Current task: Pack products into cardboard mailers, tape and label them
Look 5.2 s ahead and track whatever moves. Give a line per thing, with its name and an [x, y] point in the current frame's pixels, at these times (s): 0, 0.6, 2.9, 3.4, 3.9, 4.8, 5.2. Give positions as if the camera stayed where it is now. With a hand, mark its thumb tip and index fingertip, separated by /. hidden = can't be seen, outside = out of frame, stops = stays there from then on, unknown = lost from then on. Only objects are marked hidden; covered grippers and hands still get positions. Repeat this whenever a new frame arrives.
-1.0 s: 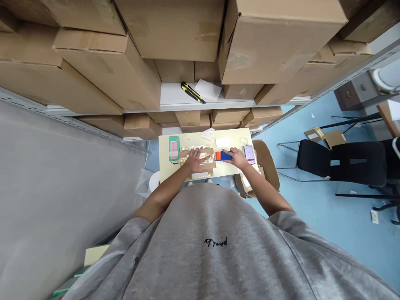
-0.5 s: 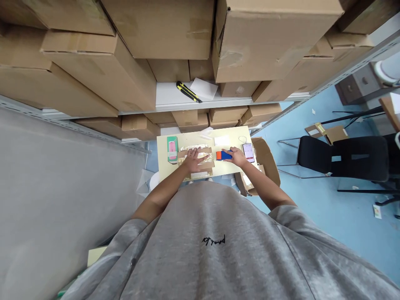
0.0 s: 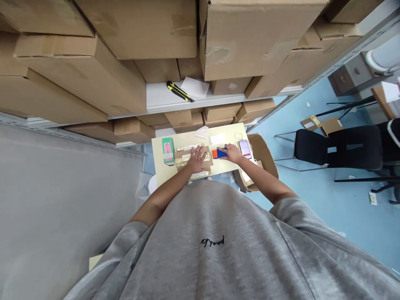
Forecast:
small brown cardboard mailer box: [194, 162] [192, 161] [192, 148] [194, 154] stops
left hand: [208, 170]/[208, 152] [207, 169]/[210, 153] [186, 169]/[169, 151] [192, 164]/[178, 152] [178, 159]/[172, 153] [180, 165]/[175, 155] [178, 161]/[173, 156]
right hand: [220, 158]/[218, 148] [217, 154]/[212, 147] [209, 154]/[213, 154] [212, 155]/[214, 150] [207, 157]/[212, 142] [216, 153]/[217, 147] [213, 153]/[213, 146]

